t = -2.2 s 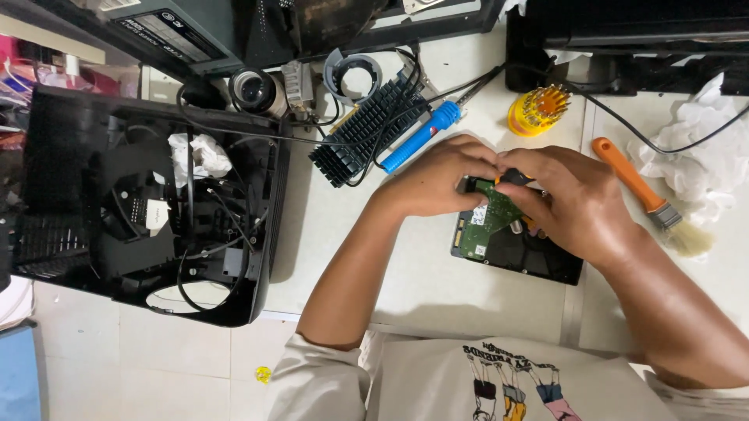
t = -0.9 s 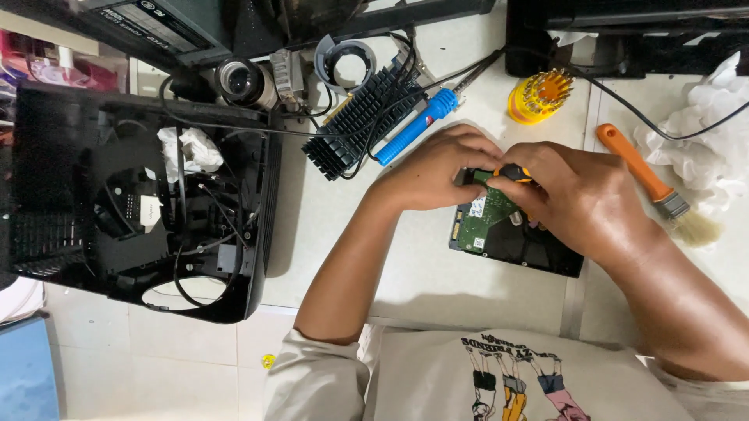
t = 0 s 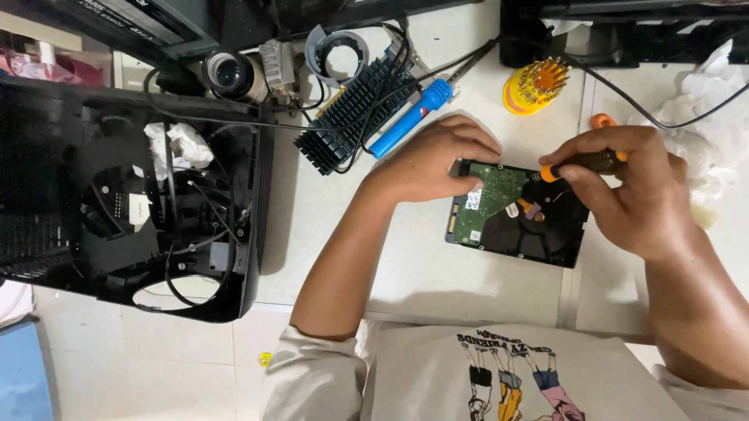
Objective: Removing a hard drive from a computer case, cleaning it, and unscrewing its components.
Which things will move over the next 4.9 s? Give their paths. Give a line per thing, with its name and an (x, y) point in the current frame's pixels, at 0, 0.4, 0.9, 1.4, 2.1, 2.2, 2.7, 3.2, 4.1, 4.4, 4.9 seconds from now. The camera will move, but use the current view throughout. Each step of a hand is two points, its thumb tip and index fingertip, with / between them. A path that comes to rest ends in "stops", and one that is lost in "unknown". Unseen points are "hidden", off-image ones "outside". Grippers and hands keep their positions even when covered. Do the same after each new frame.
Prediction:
orange and black screwdriver: (582, 165) (574, 178) (565, 188) (549, 191) (594, 173) (579, 174) (571, 159) (595, 150) (579, 157) (583, 155) (597, 148)
small metal screwdriver bit: hidden hidden hidden hidden (517, 164) (510, 158) (487, 141) (546, 105) hidden hidden hidden
left hand: (473, 185)/(495, 165) (476, 183)/(498, 164) (476, 186)/(498, 166) (476, 187)/(498, 167) (534, 179)/(542, 157) (527, 172)/(534, 150) (499, 149)/(500, 138) (536, 111)/(550, 110) (567, 90)/(555, 105) (557, 114)/(544, 26) (545, 120)/(554, 70)
right hand: (565, 168)/(600, 144) (558, 181)/(584, 158) (550, 195)/(565, 169) (542, 206)/(543, 178) (601, 194)/(638, 164) (578, 198)/(598, 169) (561, 170)/(577, 145) (572, 162)/(579, 148) (558, 164)/(570, 150) (560, 166)/(571, 148) (573, 162)/(583, 145)

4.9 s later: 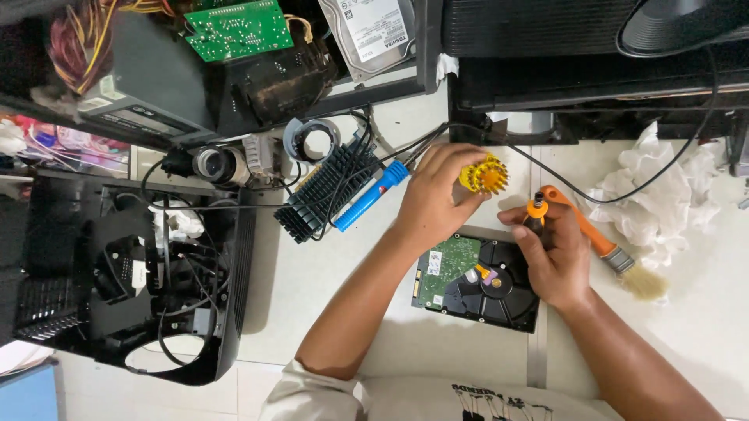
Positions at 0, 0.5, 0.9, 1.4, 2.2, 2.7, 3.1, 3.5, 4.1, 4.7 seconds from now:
orange and black screwdriver: (535, 215) (552, 216) (553, 219) (582, 261) (568, 273) (557, 275) (543, 274) (558, 268) (549, 268) (556, 263)
yellow round screwdriver bit holder: (482, 177) (496, 197) (496, 205) (505, 221) (511, 235) (507, 231) (506, 234) (510, 231) (506, 229) (483, 177)
left hand: (489, 192)/(486, 154) (483, 204)/(501, 176) (487, 215)/(498, 183) (501, 248)/(506, 201) (496, 259)/(515, 214) (489, 249)/(513, 211) (490, 244)/(516, 212) (493, 245)/(519, 208) (492, 246)/(520, 208) (478, 207)/(471, 134)
right hand: (517, 227)/(523, 213) (531, 230)/(540, 211) (532, 231)/(539, 216) (544, 241)/(555, 235) (532, 248)/(539, 241) (531, 241)/(536, 235) (534, 238)/(541, 239) (543, 234)/(548, 239) (535, 234)/(539, 231) (531, 231)/(538, 235)

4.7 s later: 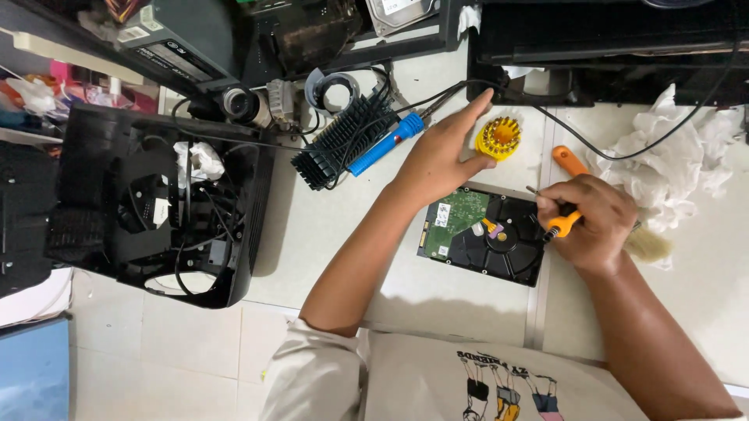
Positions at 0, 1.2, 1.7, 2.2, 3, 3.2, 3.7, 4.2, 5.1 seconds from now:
orange and black screwdriver: (563, 223) (522, 200) (522, 204) (551, 185) (524, 200) (522, 200) (502, 199) (496, 206) (488, 210)
small metal screwdriver bit: (532, 191) (485, 178) (486, 187) (501, 165) (482, 206) (481, 206) hidden hidden hidden
left hand: (490, 168)/(489, 91) (478, 177)/(480, 169) (484, 188)/(485, 181) (481, 208)/(486, 186) (469, 198)/(475, 187) stops
right hand: (540, 192)/(548, 195) (511, 205)/(517, 187) (510, 209)/(512, 193) (548, 198)/(568, 178) (521, 206)/(543, 185) (517, 208)/(538, 185) (496, 210)/(509, 183) (502, 218)/(504, 196) (503, 223)/(495, 203)

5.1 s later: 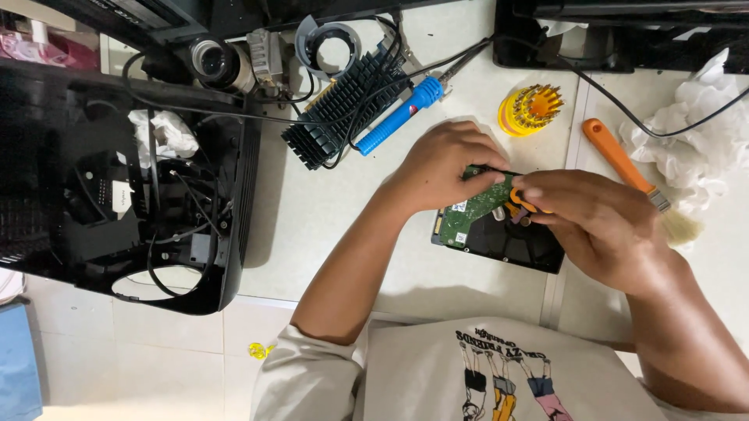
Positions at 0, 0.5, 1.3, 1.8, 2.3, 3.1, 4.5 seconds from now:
hard drive with green circuit board and blue-white label: (501, 220) (503, 219) (503, 213) (494, 212) (535, 211) (501, 206) (501, 206)
orange and black screwdriver: (524, 199) (532, 191) (643, 163) (701, 169) outside (610, 210) (553, 254)
small metal screwdriver bit: hidden hidden (555, 181) (599, 172) (656, 174) (553, 225) (504, 248)
left hand: (493, 176)/(502, 169) (495, 175)/(502, 170) (508, 248)/(513, 207) (538, 272)/(581, 197) (504, 278)/(504, 147) (449, 268)/(479, 149) (448, 258)/(484, 159)
right hand: (539, 212)/(536, 193) (565, 201)/(550, 190) (696, 168)/(717, 144) outside outside (635, 218)/(652, 183) (566, 267)/(578, 250)

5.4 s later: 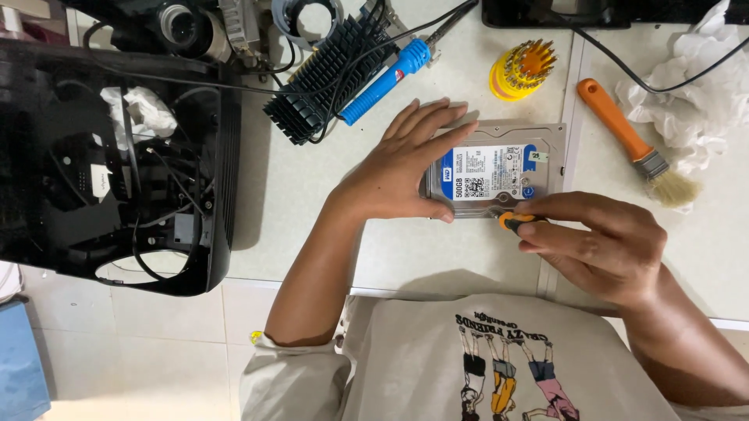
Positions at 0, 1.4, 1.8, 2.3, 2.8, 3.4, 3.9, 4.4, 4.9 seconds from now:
orange and black screwdriver: (521, 221) (528, 219) (599, 187) (578, 187) (635, 177) (588, 182) (649, 172) (605, 158) (647, 103)
small metal screwdriver bit: (490, 213) (493, 215) (527, 213) hidden hidden (500, 189) (500, 167) (552, 144) (593, 81)
left hand: (442, 226)/(474, 121) (418, 227)/(452, 115) (448, 224)/(477, 134) (456, 223)/(496, 117) (421, 192)/(433, 98) (490, 216)/(499, 178) (496, 168)/(489, 163) (537, 139)/(536, 137) (539, 132)/(516, 22)
right hand: (521, 246)/(528, 235) (512, 231)/(542, 212) (591, 188)/(642, 162) (537, 224)/(577, 140) (610, 179)/(632, 131) (594, 201)/(630, 164) (622, 171)/(621, 167) (558, 157)/(576, 128) (612, 95)/(608, 77)

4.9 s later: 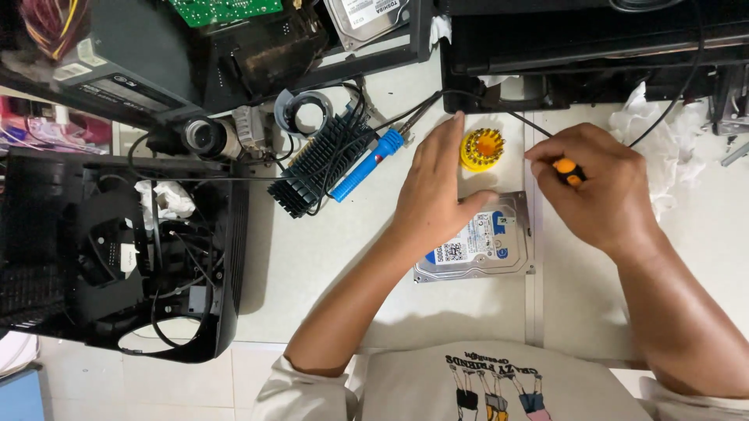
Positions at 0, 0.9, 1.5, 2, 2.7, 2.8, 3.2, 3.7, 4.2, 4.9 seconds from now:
orange and black screwdriver: (569, 172) (527, 176) (540, 171) (534, 177) (541, 179) (543, 179) (541, 185) (535, 188) (541, 183) (577, 202)
yellow round screwdriver bit holder: (481, 150) (478, 154) (483, 159) (481, 159) (485, 161) (485, 161) (487, 162) (489, 162) (487, 171) (471, 146)
small metal screwdriver bit: (525, 157) (496, 156) (507, 156) hidden hidden hidden hidden hidden hidden hidden
left hand: (495, 195)/(460, 117) (482, 172)/(464, 102) (492, 177)/(460, 104) (490, 176)/(462, 104) (496, 173)/(460, 110) (497, 174)/(462, 110) (496, 175)/(464, 111) (496, 179)/(469, 111) (506, 181)/(471, 116) (516, 228)/(547, 203)
right hand: (543, 166)/(535, 154) (511, 159)/(513, 150) (519, 158)/(517, 149) (500, 176)/(504, 151) (507, 179)/(506, 160) (508, 180)/(507, 161) (508, 186)/(508, 167) (504, 186)/(505, 169) (501, 181)/(507, 166) (529, 210)/(532, 201)

